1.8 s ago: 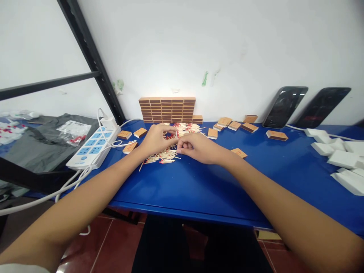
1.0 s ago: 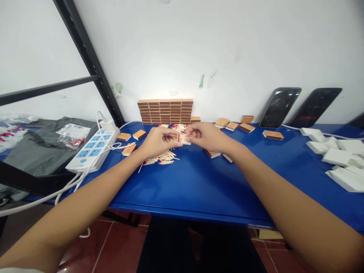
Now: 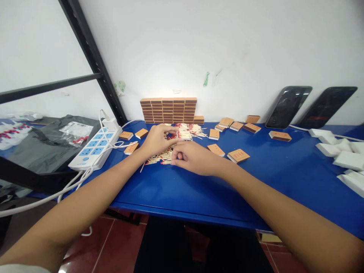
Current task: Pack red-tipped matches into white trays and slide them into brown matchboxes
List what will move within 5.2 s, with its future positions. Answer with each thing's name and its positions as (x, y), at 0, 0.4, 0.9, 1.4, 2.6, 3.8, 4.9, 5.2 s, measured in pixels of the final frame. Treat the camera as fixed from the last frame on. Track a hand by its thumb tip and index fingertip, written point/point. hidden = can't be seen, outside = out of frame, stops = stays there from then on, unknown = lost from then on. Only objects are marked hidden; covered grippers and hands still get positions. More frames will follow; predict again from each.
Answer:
small bunch of red-tipped matches: (168, 162) (169, 161) (168, 165) (168, 165) (171, 161) (186, 135) stops
right hand: (175, 162)/(176, 164) (176, 160)/(175, 164) (175, 164)/(177, 169) (174, 166)/(176, 167) (177, 156)/(179, 161) (195, 138)/(193, 139) (193, 136)/(191, 140) (194, 137)/(189, 138)

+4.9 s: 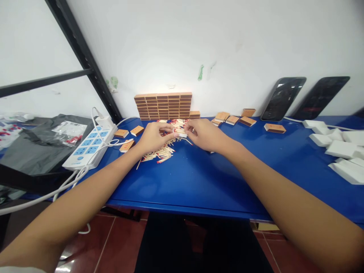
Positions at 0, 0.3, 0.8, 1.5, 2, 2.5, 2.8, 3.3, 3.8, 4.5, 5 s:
right hand: (189, 132)/(186, 136) (190, 133)/(185, 134) (186, 132)/(185, 135) (187, 131)/(183, 134) (186, 131)/(181, 133) (185, 129)/(184, 132) (185, 128)/(184, 131) (185, 126)/(186, 132) (184, 129)/(185, 133) (185, 129)/(186, 128) (185, 131)/(187, 133)

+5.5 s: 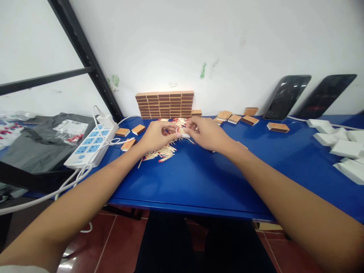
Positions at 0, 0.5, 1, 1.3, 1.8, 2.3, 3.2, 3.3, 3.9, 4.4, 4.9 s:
right hand: (186, 130)/(187, 131) (186, 132)/(189, 134) (186, 136)/(187, 139) stops

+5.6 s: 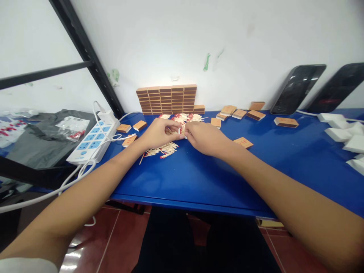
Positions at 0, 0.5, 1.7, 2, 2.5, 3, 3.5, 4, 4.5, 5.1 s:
white tray with matches: (182, 133) (182, 133) (182, 132) (182, 131) (183, 126) (184, 121) (183, 123) (182, 126) (180, 122) (179, 119)
brown matchbox sleeve: (216, 122) (216, 122) (216, 122) (216, 122) (216, 122) (216, 122) (216, 122) (216, 122) (212, 124) (195, 114)
left hand: (185, 137)/(184, 130) (185, 137)/(184, 131) (183, 137)/(181, 130) (183, 137)/(181, 129) (182, 130)/(178, 124) (183, 128)/(178, 123) (183, 127)/(179, 124) (183, 130)/(180, 124) (180, 127)/(174, 123) (178, 123)/(173, 120)
right hand: (188, 132)/(189, 136) (188, 133)/(188, 135) (186, 136)/(189, 135) (185, 133)/(189, 135) (189, 115)/(188, 119) (185, 116)/(186, 121) (181, 121)/(185, 122) (186, 117)/(186, 124) (212, 122)/(219, 121) (196, 115)/(195, 113)

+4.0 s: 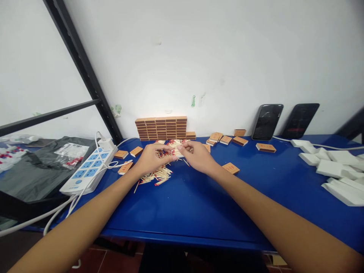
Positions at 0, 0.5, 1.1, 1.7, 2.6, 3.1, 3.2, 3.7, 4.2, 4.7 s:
white tray with matches: (177, 152) (175, 149) (173, 146) (176, 146) (180, 150) (180, 149) (180, 151) (173, 157) hidden hidden
brown matchbox sleeve: (207, 148) (204, 149) (187, 143) (187, 144) (190, 147) (189, 146) (188, 149) (177, 157) (178, 147) (196, 120)
left hand: (177, 157)/(175, 151) (174, 153)/(170, 149) (173, 150)/(169, 146) (175, 152)/(170, 147) (179, 157)/(174, 150) (179, 157)/(174, 150) (179, 159)/(174, 151) (181, 167)/(170, 151) (175, 153)/(170, 151) (164, 144)/(164, 139)
right hand: (180, 144)/(181, 150) (204, 147)/(210, 147) (188, 142)/(188, 140) (184, 138)/(185, 143) (186, 137)/(186, 142) (184, 138)/(186, 142) (184, 138)/(185, 143) (170, 147)/(172, 158) (174, 151)/(176, 150) (193, 125)/(198, 120)

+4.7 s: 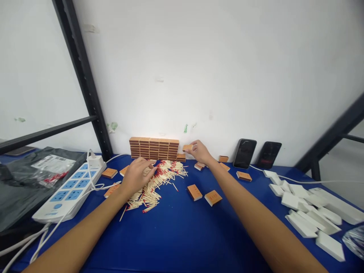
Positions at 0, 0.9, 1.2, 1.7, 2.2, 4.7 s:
brown matchbox sleeve: (188, 148) (182, 152) stops
left hand: (157, 169)/(158, 164) (162, 172)/(163, 171) (162, 172)/(162, 171) (161, 171)/(162, 171) (156, 167)/(157, 163) (134, 166)/(130, 159)
right hand: (185, 151)/(190, 146) (185, 152)/(188, 153) (182, 157)/(186, 155) (183, 159)/(184, 153) (205, 161)/(208, 166) (260, 177)/(268, 178)

